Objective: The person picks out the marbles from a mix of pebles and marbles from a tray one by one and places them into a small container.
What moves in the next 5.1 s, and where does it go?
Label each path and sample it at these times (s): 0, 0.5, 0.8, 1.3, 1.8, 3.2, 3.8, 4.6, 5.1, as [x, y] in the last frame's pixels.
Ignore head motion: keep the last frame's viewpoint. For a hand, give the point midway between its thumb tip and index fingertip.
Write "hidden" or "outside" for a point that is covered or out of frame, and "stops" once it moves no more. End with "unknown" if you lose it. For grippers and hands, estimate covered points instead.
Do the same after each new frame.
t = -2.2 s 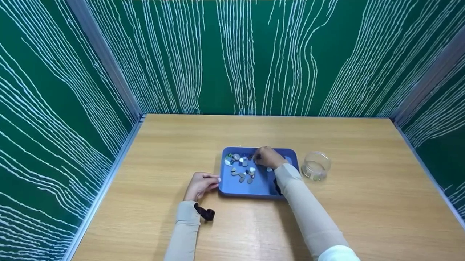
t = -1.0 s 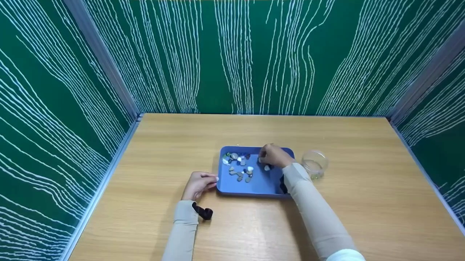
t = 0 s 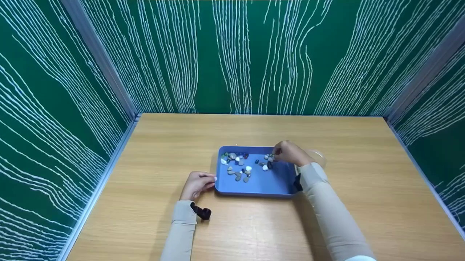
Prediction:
small glass marble: [273, 155] [282, 155] [288, 155] [296, 154] [304, 156] hidden hidden hidden hidden
right hand: [282, 156] [292, 154] [297, 153] [306, 154] [314, 155] [316, 155] [314, 155] [305, 151] [293, 149]

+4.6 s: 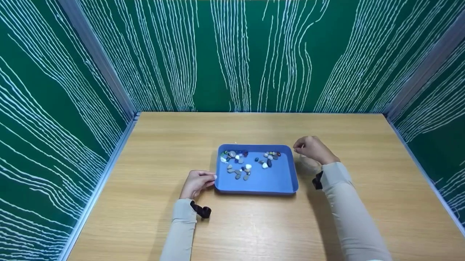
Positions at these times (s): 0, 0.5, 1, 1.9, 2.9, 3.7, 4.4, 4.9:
right hand: [305, 148] [293, 147] [282, 147] [264, 147] [255, 154] [255, 155] stops

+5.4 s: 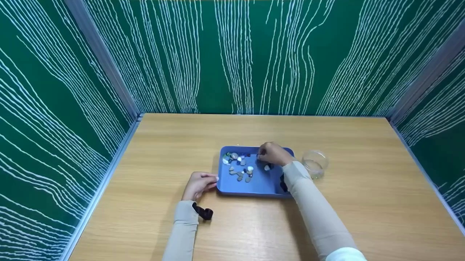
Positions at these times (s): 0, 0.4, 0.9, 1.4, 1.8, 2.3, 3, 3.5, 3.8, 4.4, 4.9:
dark glass marble: [258, 157] [266, 155] [276, 154] [287, 153] [294, 152] [302, 152] [307, 155] [309, 156] hidden hidden hidden
right hand: [266, 155] [274, 153] [285, 152] [295, 152] [304, 152] [312, 152] [317, 154] [319, 155] [320, 154] [319, 155] [316, 153]

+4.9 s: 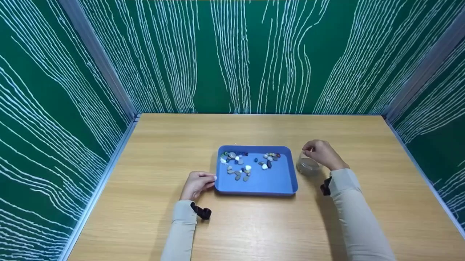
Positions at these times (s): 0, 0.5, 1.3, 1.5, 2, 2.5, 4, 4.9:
right hand: [313, 151] [307, 148] [292, 146] [287, 146] [273, 146] [262, 147] [244, 158] [243, 163]

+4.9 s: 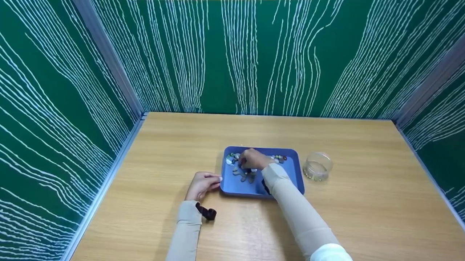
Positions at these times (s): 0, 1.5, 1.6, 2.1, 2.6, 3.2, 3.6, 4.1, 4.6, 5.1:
blue glass marble: [240, 163] [245, 160] [246, 159] [255, 155] [267, 154] [282, 153] [293, 154] [305, 156] [313, 159] [316, 159]
right hand: [249, 164] [254, 159] [255, 158] [264, 154] [275, 152] [291, 151] [303, 152] [316, 155] [322, 158] [325, 159]

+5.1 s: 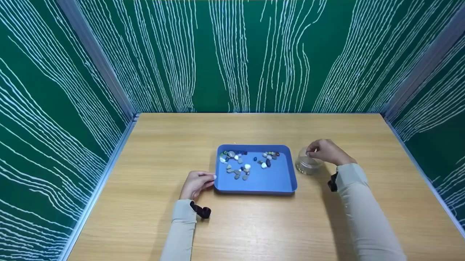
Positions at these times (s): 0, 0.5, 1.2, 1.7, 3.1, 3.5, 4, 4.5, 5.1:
right hand: [317, 153] [320, 154] [323, 154] [325, 153] [313, 148] [306, 146] [294, 143] [279, 142] [264, 142]

